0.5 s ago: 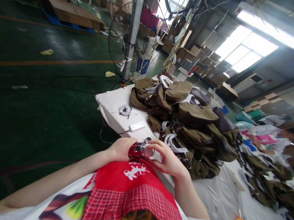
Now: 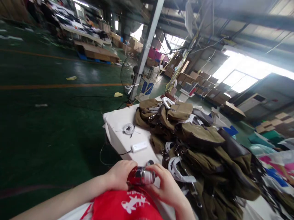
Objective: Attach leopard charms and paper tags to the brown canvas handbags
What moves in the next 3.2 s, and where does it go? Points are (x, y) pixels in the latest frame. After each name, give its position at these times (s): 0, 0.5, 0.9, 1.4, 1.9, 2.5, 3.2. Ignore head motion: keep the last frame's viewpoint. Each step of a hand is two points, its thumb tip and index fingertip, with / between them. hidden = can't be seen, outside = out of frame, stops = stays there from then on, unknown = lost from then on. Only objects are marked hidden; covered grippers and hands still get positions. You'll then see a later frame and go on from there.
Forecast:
red flip-top bottle: (139, 176) (138, 174) (134, 168) (132, 168) (134, 168) (131, 171) (134, 169)
right hand: (148, 184)/(147, 173) (145, 182)/(146, 168) (154, 165)/(158, 158) (147, 166)/(149, 155) (147, 175)/(145, 155) (145, 178)/(140, 164) (147, 159)/(145, 160)

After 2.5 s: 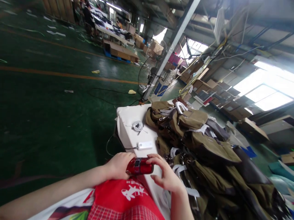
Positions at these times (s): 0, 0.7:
right hand: (151, 177)/(148, 162) (155, 159)/(152, 160)

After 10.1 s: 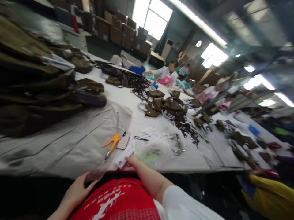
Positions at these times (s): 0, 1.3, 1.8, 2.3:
stack of white paper tags: (124, 158) hidden hidden outside

